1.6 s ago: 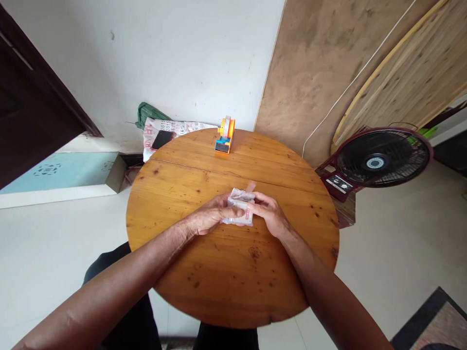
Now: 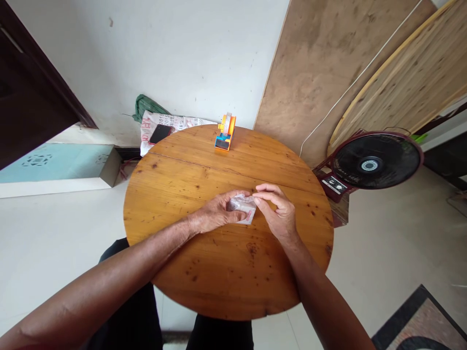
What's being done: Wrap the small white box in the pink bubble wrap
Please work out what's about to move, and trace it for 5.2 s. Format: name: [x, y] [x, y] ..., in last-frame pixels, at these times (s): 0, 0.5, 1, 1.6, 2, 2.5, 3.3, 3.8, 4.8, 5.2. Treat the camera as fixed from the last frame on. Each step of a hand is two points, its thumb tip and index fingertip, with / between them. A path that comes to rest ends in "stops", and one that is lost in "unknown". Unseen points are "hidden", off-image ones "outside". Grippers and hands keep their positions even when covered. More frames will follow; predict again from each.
small white box in pink bubble wrap: [242, 208] [240, 210] [238, 209] [234, 200] [237, 202] [236, 203] stops
left hand: [249, 217]/[250, 198] [249, 216]/[250, 202] [242, 196]/[249, 195] [235, 185]/[243, 187] [236, 187]/[242, 185] [235, 191]/[230, 178] [232, 189]/[229, 180] [240, 198]/[237, 189] [238, 198]/[237, 191] [228, 187]/[228, 183]
right hand: [258, 198]/[253, 197] [253, 204]/[246, 204] [250, 207]/[240, 200] [246, 211]/[247, 194] [239, 213]/[244, 189] [240, 217]/[246, 184] [242, 215]/[246, 186] [244, 213]/[244, 193] [242, 216]/[235, 203] [253, 209]/[259, 186]

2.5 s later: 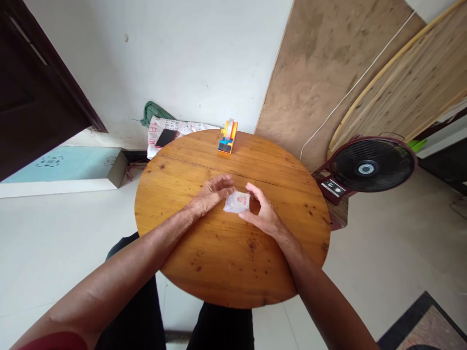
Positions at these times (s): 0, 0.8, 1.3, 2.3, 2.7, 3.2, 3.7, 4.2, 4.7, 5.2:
left hand: [237, 189]/[233, 179] [234, 188]/[231, 180] [242, 196]/[238, 188] [240, 196]/[239, 190] [231, 186]/[230, 183] [233, 187]/[230, 181] [240, 197]/[238, 186] [238, 196]/[238, 185] [241, 202]/[238, 189] [226, 181]/[221, 184]
right hand: [241, 214]/[247, 184] [243, 213]/[247, 186] [245, 210]/[245, 192] [243, 213]/[237, 201] [253, 206]/[258, 185] [260, 199]/[255, 187] [240, 211]/[242, 189] [236, 214]/[238, 194] [236, 214]/[239, 193] [265, 188]/[259, 184]

